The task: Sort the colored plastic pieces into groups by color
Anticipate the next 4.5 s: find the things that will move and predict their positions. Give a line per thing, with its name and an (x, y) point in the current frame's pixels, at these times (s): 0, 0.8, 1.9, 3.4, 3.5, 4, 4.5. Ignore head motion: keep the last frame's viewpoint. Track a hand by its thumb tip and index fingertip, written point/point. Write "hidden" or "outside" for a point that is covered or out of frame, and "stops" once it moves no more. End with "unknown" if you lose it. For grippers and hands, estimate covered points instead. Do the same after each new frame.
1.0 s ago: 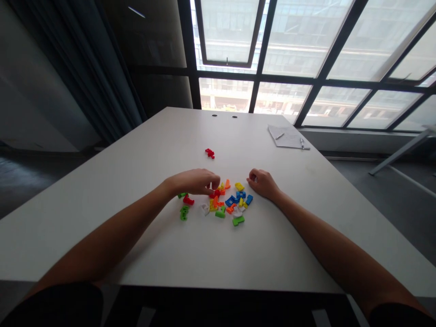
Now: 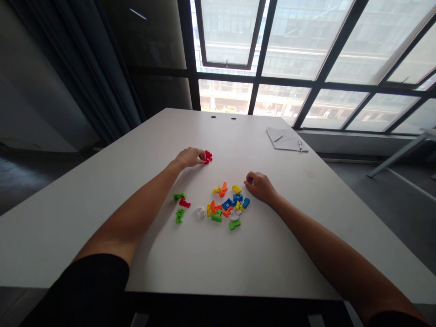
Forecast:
red plastic piece: (185, 203) (185, 203) (206, 157) hidden hidden hidden hidden
yellow plastic piece: (236, 189) (236, 189) (236, 189) (236, 189) (236, 189) (241, 190) (245, 191)
green plastic piece: (179, 196) (179, 196) (179, 196) hidden (192, 198) (215, 192) (214, 192)
green plastic piece: (180, 216) (180, 216) (180, 216) (183, 208) (187, 205) hidden hidden
left hand: (206, 164)/(205, 161) (200, 179)/(199, 176) (207, 166)/(206, 164) (185, 218)/(199, 198) (195, 211)/(205, 195) (225, 198)/(224, 192) (218, 200)/(220, 195)
right hand: (247, 182)/(248, 184) (247, 183)/(248, 183) (247, 183)/(248, 183) (240, 182)/(238, 181) (234, 186)/(230, 181) (233, 189)/(230, 189) (250, 189)/(240, 188)

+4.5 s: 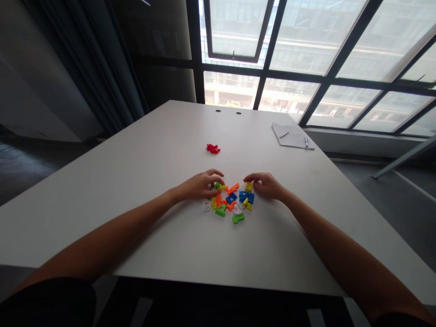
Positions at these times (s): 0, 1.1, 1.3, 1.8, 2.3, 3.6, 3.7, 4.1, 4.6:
yellow plastic piece: (249, 186) (243, 174) (241, 162) (241, 149) stops
yellow plastic piece: (223, 188) (223, 188) (223, 188) (223, 188) (220, 187) (246, 148) stops
right hand: (254, 185)/(243, 183) (248, 175)/(246, 175) (245, 163)/(244, 163) (244, 148)/(243, 147) (223, 192)/(221, 188) (251, 151)/(248, 147) (251, 151)/(247, 148) (218, 194)/(215, 194) (223, 198)/(220, 198)

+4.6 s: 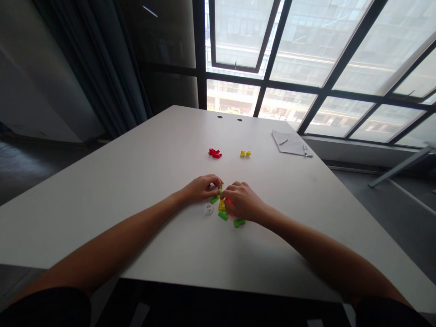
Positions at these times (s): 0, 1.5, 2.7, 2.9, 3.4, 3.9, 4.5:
yellow plastic piece: (222, 204) (247, 156) hidden hidden hidden hidden hidden
yellow plastic piece: (249, 209) (249, 209) (252, 207) (251, 196) (243, 155) (243, 157) hidden
left hand: (220, 192)/(220, 189) (220, 193)/(220, 191) (220, 195)/(226, 182) (220, 195)/(226, 183) (220, 195)/(226, 185) (221, 194)/(226, 186) (221, 191)/(227, 189)
right hand: (225, 202)/(221, 202) (247, 157)/(249, 155) (250, 210)/(247, 209) (251, 192)/(252, 192) (245, 157)/(243, 157) (248, 164)/(244, 157) (248, 203)/(243, 187)

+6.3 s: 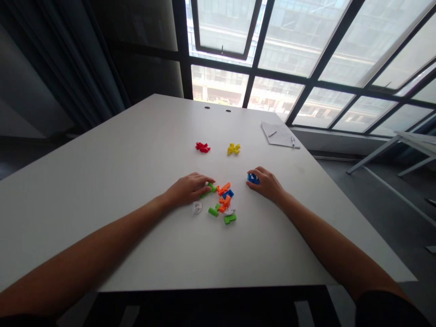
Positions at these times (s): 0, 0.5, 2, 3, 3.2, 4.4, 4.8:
bunch of blue plastic pieces: (253, 179) (249, 183) (255, 151) stops
blue plastic piece: (228, 193) (228, 193) (228, 193) (255, 156) (258, 154) hidden hidden
right hand: (248, 182)/(247, 175) (244, 187)/(242, 180) (236, 180)/(233, 181) (256, 160)/(258, 155) (257, 158)/(260, 152) (229, 190)/(223, 189) (231, 189)/(226, 189)

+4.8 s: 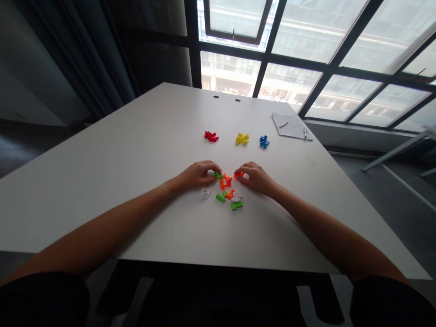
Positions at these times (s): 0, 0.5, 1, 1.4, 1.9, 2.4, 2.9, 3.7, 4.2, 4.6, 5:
orange plastic piece: (238, 175) (242, 155) (240, 157) (240, 157) (240, 157) hidden hidden hidden hidden hidden hidden
pair of orange plastic pieces: (225, 182) (225, 182) (225, 182) (232, 175) (240, 163) (242, 159) stops
orange plastic piece: (230, 194) (230, 194) (230, 194) (230, 194) (230, 194) (230, 194) (230, 194) (245, 156) hidden hidden hidden
green plastic piece: (236, 205) (236, 205) (236, 205) (236, 205) (236, 205) (236, 205) (236, 205) (236, 205) (236, 205) (236, 205) (236, 195)
white plastic piece: (238, 197) (238, 197) (238, 197) (238, 197) (238, 197) (238, 197) (238, 197) (238, 197) (238, 197) (238, 197) (243, 189)
left hand: (219, 178)/(221, 176) (217, 179)/(218, 176) (219, 179)/(219, 176) (220, 180)/(218, 177) (219, 180)/(218, 177) (219, 180)/(218, 177) (218, 180)/(219, 177) (219, 180)/(219, 176) (221, 179)/(221, 176) (215, 170)/(219, 162) (221, 187)/(227, 175)
right hand: (238, 177)/(233, 177) (240, 156)/(238, 157) (236, 161)/(234, 161) (236, 175)/(232, 177) (244, 163)/(242, 164) (247, 161)/(245, 160) (241, 173)/(238, 173) (242, 161)/(241, 150) (245, 183)/(240, 176) (235, 210)/(231, 186) (234, 203)/(235, 182)

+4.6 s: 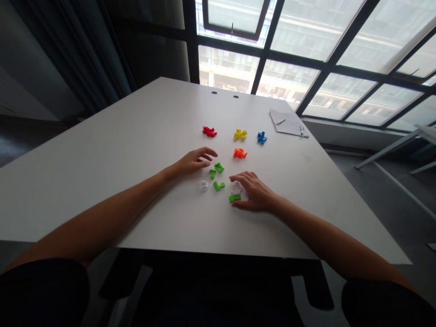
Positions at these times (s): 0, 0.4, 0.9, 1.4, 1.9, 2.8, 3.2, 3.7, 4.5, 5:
green plastic piece: (235, 197) (234, 188) (234, 188) (234, 188) (234, 188) (234, 188) (217, 164) (209, 157) (211, 147) (211, 147)
green plastic piece: (219, 186) (219, 186) (219, 186) (219, 186) (219, 186) (222, 184) (208, 162) hidden hidden hidden
white plastic piece: (204, 186) (204, 186) (205, 184) (222, 173) (246, 174) hidden hidden hidden (270, 163) (273, 166)
white plastic piece: (236, 188) (240, 182) (244, 177) (248, 173) (254, 168) (261, 166) (267, 164) (268, 160) (265, 156) (265, 156)
left hand: (213, 163)/(217, 156) (219, 179)/(225, 169) (203, 186)/(208, 181) (218, 182)/(225, 171) (243, 175)/(250, 167) (231, 189)/(234, 186) (216, 165)/(217, 164) (214, 159)/(215, 159) (197, 157)/(187, 162) (197, 158)/(188, 162)
right hand: (233, 202)/(229, 179) (232, 196)/(233, 175) (246, 184)/(233, 180) (249, 178)/(246, 171) (255, 173)/(253, 162) (259, 173)/(253, 170) (264, 167)/(261, 162) (263, 164)/(266, 153) (258, 179)/(266, 187) (270, 167)/(269, 165)

